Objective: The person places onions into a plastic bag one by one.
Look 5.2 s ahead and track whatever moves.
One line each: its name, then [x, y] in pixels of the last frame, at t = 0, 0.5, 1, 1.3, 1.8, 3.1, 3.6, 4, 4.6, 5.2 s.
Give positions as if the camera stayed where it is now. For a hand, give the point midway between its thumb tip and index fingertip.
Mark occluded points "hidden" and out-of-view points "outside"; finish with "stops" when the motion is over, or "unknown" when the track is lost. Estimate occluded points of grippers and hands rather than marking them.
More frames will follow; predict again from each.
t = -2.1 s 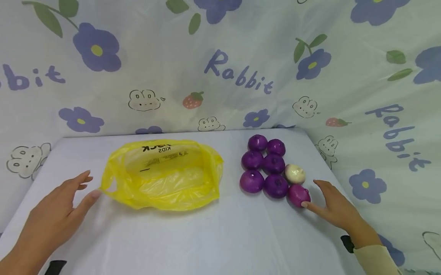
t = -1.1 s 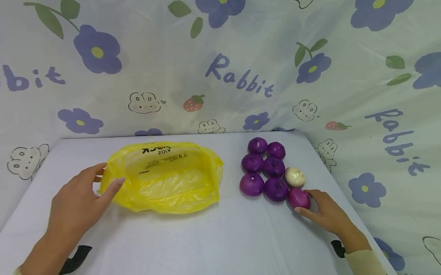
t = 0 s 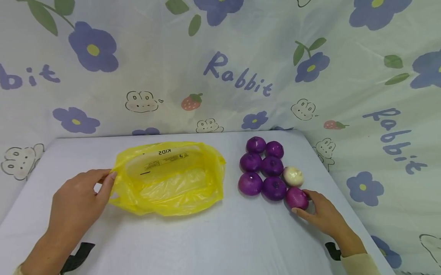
reddish-purple onion: [296, 199] [298, 197] [294, 193] [288, 190] [272, 186] [234, 179] [226, 184] [222, 184] [220, 181] [214, 183]
left hand: [102, 177] [103, 176] [104, 176] [104, 176] [104, 175] [107, 177] [110, 179] stops
right hand: [292, 201] [293, 200] [288, 195] [282, 193] [266, 188] [229, 181] [220, 186] [216, 187] [215, 183] [208, 186]

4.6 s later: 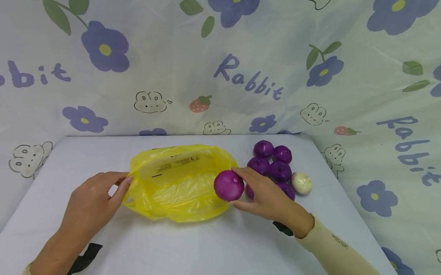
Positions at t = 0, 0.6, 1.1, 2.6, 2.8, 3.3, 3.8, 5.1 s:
reddish-purple onion: [229, 186] [223, 188] [213, 188] [170, 170] [167, 169] [159, 170] [156, 170] [156, 168]
left hand: [120, 181] [120, 181] [122, 182] [130, 180] [130, 179] [130, 179] [128, 178] [122, 178]
right hand: [224, 188] [217, 190] [207, 191] [162, 173] [157, 171] [149, 172] [144, 170] [153, 175]

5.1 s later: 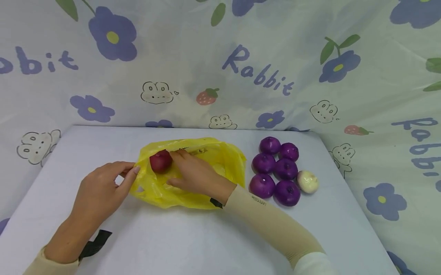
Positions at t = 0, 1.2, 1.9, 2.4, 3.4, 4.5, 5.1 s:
right hand: [158, 168] [176, 184] [192, 190] [217, 189] [251, 188] [277, 187] [284, 189]

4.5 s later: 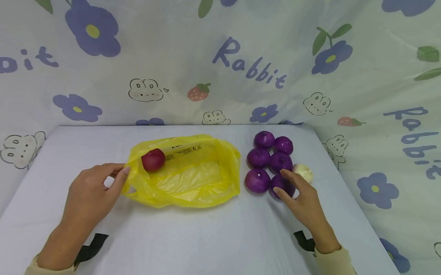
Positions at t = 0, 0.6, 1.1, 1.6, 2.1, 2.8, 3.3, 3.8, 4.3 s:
dark purple onion: [280, 186] [284, 186] [282, 186] [281, 187] [280, 187] [280, 186] [281, 184] [279, 182] [267, 184]
right hand: [272, 182] [279, 184] [277, 187] [274, 188] [274, 188] [275, 187] [276, 186] [273, 184] [260, 185]

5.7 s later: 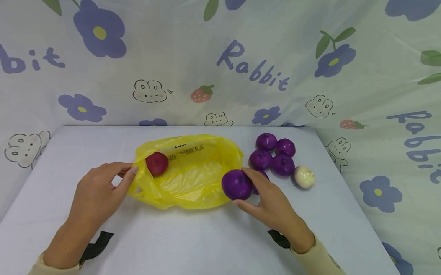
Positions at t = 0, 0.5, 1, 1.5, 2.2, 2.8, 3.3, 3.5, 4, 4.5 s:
dark purple onion: [237, 185] [229, 176] [220, 176] [211, 169] [191, 158] [184, 155] [182, 156] [180, 155] stops
right hand: [230, 188] [223, 180] [213, 178] [204, 170] [183, 159] [177, 155] [174, 154] [171, 153] stops

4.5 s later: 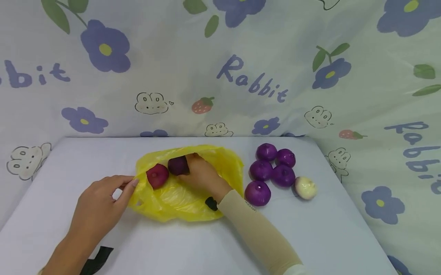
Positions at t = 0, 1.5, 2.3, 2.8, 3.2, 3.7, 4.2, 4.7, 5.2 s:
right hand: [171, 166] [253, 182] [256, 190] [255, 194] stops

